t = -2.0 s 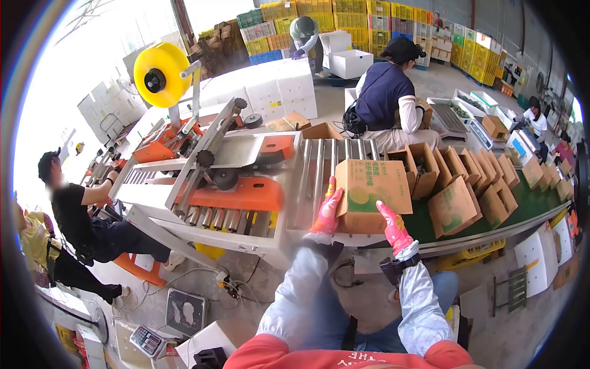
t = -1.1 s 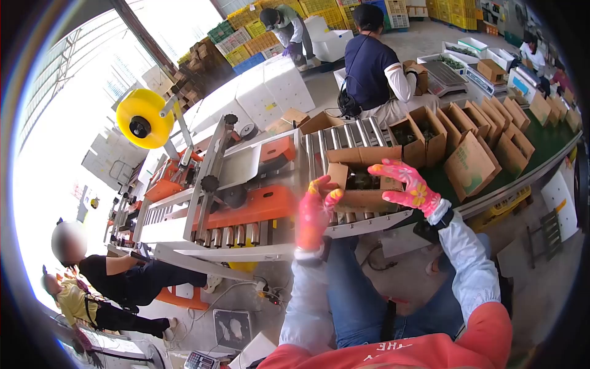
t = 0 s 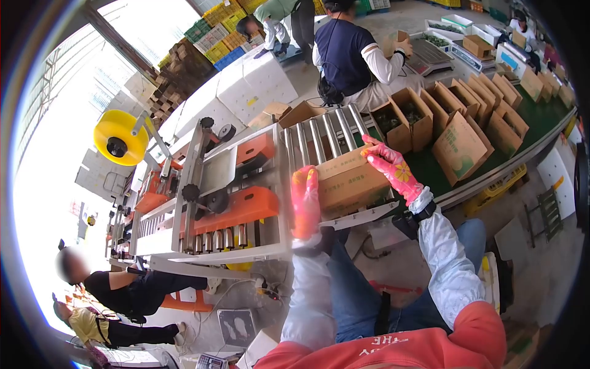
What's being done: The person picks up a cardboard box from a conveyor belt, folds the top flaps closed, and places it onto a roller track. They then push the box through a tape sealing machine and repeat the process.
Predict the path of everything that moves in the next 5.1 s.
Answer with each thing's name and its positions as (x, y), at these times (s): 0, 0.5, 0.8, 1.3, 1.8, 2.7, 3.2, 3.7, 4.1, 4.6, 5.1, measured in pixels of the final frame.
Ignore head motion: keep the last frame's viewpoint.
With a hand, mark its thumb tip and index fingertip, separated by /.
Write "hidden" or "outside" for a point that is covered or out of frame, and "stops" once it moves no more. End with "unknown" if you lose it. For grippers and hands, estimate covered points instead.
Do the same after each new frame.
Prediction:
brown cardboard box with green print: (348, 183) (337, 183) (286, 165) (242, 171) hidden hidden hidden hidden hidden hidden hidden
brown cardboard box with green print: (391, 127) (391, 127) (391, 127) (391, 127) (399, 143) (320, 179) (316, 176) (327, 187) (320, 175) (242, 174) hidden
brown cardboard box with green print: (461, 148) (461, 148) (461, 148) (461, 148) (461, 148) (461, 148) (461, 148) (461, 148) (461, 148) (461, 148) (436, 178)
left hand: (312, 174)/(313, 169) (394, 188)/(375, 155) (334, 160)/(315, 136) (345, 201)/(329, 180) (386, 229)/(383, 212) (299, 207)/(270, 195) (301, 170)/(276, 149) (300, 175)/(299, 169) (372, 179)/(351, 147) (281, 167)/(267, 149) (409, 214)/(426, 221)
right hand: (369, 160)/(364, 154) (374, 156)/(368, 148) (365, 184)/(362, 166) (389, 158)/(391, 136) (391, 163)/(400, 154) (352, 206)/(342, 186) (330, 162)/(328, 130) (356, 160)/(349, 157) (380, 147)/(379, 133) (460, 168)/(466, 155) (422, 188)/(431, 172)

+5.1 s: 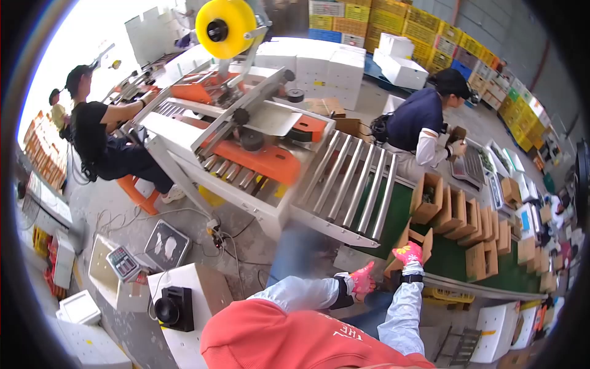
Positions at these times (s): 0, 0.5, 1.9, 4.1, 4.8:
brown cardboard box with green print: (410, 251) (379, 191) (357, 183) hidden hidden
brown cardboard box with green print: (427, 198) (427, 198) (427, 198) (362, 197) (362, 201)
left hand: (377, 260)/(384, 273) (359, 215)/(358, 203) (373, 209)/(385, 176) (350, 209)/(337, 188) (346, 174)/(345, 171)
right hand: (396, 250)/(410, 245) (381, 228)/(387, 209) (389, 197)/(394, 187) (372, 228)/(374, 210) (386, 194)/(390, 186)

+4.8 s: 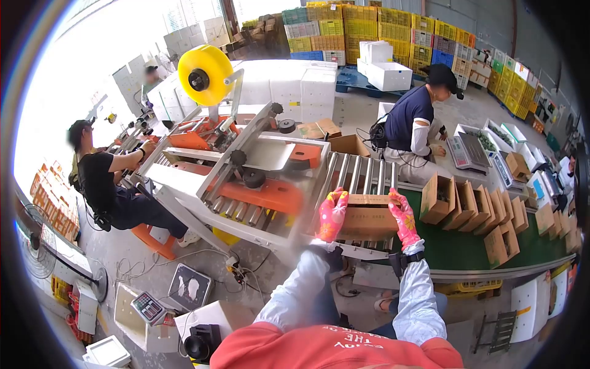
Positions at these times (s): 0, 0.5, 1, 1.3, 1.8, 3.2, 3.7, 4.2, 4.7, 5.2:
brown cardboard box with green print: (367, 217) (370, 216) (343, 184) (312, 172) hidden hidden hidden hidden hidden hidden
brown cardboard box with green print: (437, 197) (437, 197) (437, 197) (437, 197) (437, 197) (375, 220) (373, 223) (367, 222) (362, 211) (304, 168)
left hand: (345, 195)/(345, 192) (356, 204)/(354, 193) (356, 201)/(360, 172) (311, 177)/(319, 160) (381, 235)/(376, 219) (361, 216)/(348, 198) (351, 194)/(343, 187) (350, 201)/(351, 198) (395, 238)/(393, 206) (332, 179)/(326, 158)
right hand: (389, 205)/(391, 196) (389, 207)/(389, 204) (377, 222)/(381, 208) (373, 233)/(376, 220) (422, 213)/(437, 199) (390, 235)/(387, 224) (387, 213)/(399, 193) (389, 212)/(390, 208) (396, 206)/(397, 198) (372, 233)/(373, 221)

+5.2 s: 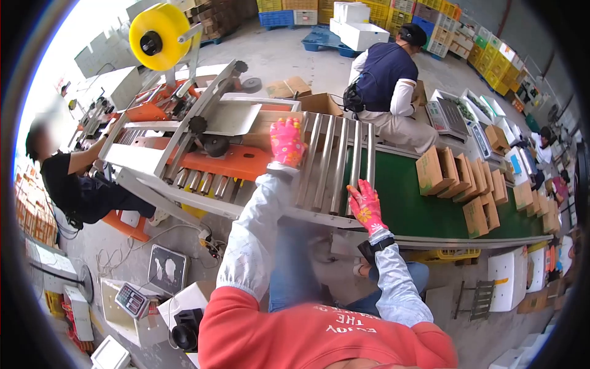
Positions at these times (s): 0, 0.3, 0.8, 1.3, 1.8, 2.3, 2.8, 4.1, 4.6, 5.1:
brown cardboard box with green print: (436, 171) (436, 171) (430, 169) (401, 219) (368, 174) (345, 180) (347, 196) (337, 163) (269, 125) hidden
left hand: (304, 142)/(296, 119) (362, 203)/(356, 184) (365, 208)/(362, 200) (386, 245)/(384, 248) (366, 215)/(363, 201) (334, 164)/(320, 160) (321, 168)/(322, 160) (367, 186)/(367, 155) (303, 149)/(299, 129) (369, 210)/(365, 195)
right hand: (349, 200)/(349, 187) (385, 198)/(394, 186) (417, 179)/(425, 177) (391, 222)/(398, 216) (372, 206)/(376, 192) (369, 179)/(372, 165) (372, 186)/(378, 177) (377, 171)/(378, 161) (350, 198)/(351, 187) (442, 197)/(458, 190)

